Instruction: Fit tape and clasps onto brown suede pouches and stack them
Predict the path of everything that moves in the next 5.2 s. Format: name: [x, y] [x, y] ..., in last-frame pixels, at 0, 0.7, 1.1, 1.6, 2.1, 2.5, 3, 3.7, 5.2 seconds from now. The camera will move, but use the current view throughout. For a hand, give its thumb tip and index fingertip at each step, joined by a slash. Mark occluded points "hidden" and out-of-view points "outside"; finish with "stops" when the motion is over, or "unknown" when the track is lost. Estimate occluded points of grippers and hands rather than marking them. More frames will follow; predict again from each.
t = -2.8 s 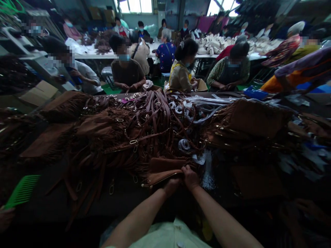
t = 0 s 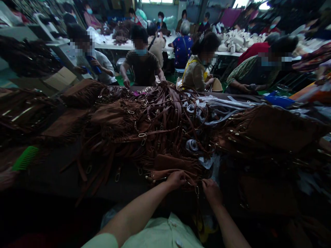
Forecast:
coiled strap wrapped in white tape: [192, 146] [192, 146] [192, 146] [192, 146] [192, 146] [192, 146] [192, 146] [190, 145] [165, 165]
left hand: [184, 182]/[184, 180] [183, 181]/[186, 180] [183, 181]/[186, 180] [186, 182]/[185, 178] [186, 179]/[184, 176] [187, 175]/[183, 173] [193, 158]/[196, 152] [187, 147]/[189, 149] [186, 175]/[185, 171]
right hand: [204, 181]/[202, 181] [186, 166]/[185, 168] [187, 184]/[186, 186] [188, 183]/[187, 185] [187, 184]/[185, 182] [187, 177]/[186, 176] [189, 177]/[186, 176] [189, 177]/[187, 177] [187, 175]/[185, 176]

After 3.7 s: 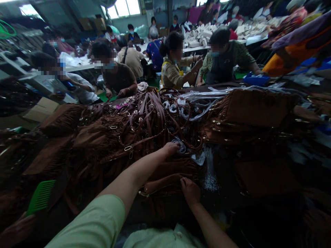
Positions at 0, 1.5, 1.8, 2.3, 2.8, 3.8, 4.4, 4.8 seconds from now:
coiled strap wrapped in white tape: [179, 146] [156, 174] [155, 174] [157, 177] stops
left hand: [176, 149]/[179, 151] [179, 178]/[179, 174] [179, 179]/[179, 176] [178, 179]/[178, 178] [179, 173]/[180, 173] [180, 177]/[182, 175] [180, 177]/[179, 173] [180, 177]/[179, 174]
right hand: [183, 179]/[182, 180] [180, 178]/[179, 179] [180, 178]/[179, 178] [180, 180]/[179, 181] [186, 177]/[184, 175] [184, 174]/[186, 172] [181, 177]/[182, 176] [181, 177]/[181, 178]

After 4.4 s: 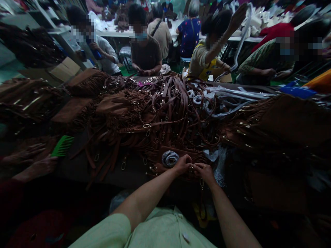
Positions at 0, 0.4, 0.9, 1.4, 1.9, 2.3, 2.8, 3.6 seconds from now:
coiled strap wrapped in white tape: [170, 159] [170, 159] [170, 159] [175, 159] [174, 161] [173, 181] [179, 173] hidden
left hand: [191, 165]/[192, 162] [191, 165]/[191, 162] [188, 163]/[188, 161] [175, 156]/[173, 154] [172, 152]/[172, 154] [171, 167]/[172, 163] [174, 165]/[173, 164] [158, 172]/[157, 170]
right hand: [193, 165]/[192, 165] [193, 166]/[191, 166] [193, 166]/[191, 166] [177, 168]/[176, 157] [175, 171]/[174, 165] [179, 190]/[176, 184] [184, 178]/[181, 173] [161, 176]/[163, 180]

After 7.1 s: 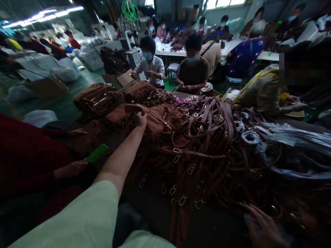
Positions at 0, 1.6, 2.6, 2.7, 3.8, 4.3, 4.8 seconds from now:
brown suede fringed pouch: [145, 117] [197, 202] [205, 212] [204, 212] [201, 200] [201, 203] [198, 201]
left hand: [148, 114]/[147, 115] [194, 205]/[200, 208] [185, 220]/[185, 206] [199, 231]/[200, 222] unknown
right hand: [241, 214]/[239, 204] [222, 243]/[219, 242] [227, 238]/[225, 246] [227, 237]/[224, 245] [233, 236]/[228, 229] [227, 236]/[219, 222] [222, 222]/[217, 217]

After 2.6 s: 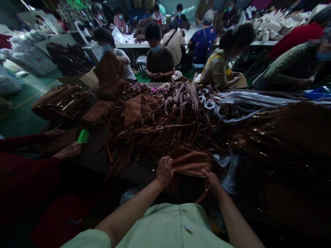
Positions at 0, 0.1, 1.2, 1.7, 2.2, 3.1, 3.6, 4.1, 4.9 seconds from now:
brown suede fringed pouch: [187, 163] [187, 163] [185, 157] stops
left hand: [174, 170]/[172, 162] [184, 173]/[184, 168] unknown
right hand: [202, 170]/[202, 176] [202, 169]/[202, 176] [205, 167]/[203, 166] [202, 169]/[197, 164] [199, 163]/[196, 162] [217, 173]/[216, 174] [234, 177]/[233, 179] [206, 170]/[208, 169] [200, 170]/[200, 170]

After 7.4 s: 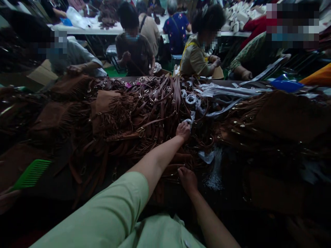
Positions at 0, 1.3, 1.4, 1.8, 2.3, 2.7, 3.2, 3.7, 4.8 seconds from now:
coiled strap wrapped in white tape: [187, 124] [161, 159] stops
left hand: [191, 132]/[189, 128] [177, 170]/[177, 169] [176, 170]/[176, 168] [175, 170]/[176, 168] [178, 168]/[177, 167] [181, 166]/[180, 166] [181, 163]/[181, 163] [182, 165]/[182, 165] [181, 168]/[181, 165]
right hand: [180, 169]/[179, 170] [181, 172]/[179, 174] [181, 172]/[179, 174] [179, 171]/[178, 173] [179, 170]/[178, 171] [184, 170]/[181, 171] [189, 160]/[189, 159] [189, 162]/[189, 161] [181, 168]/[181, 167]

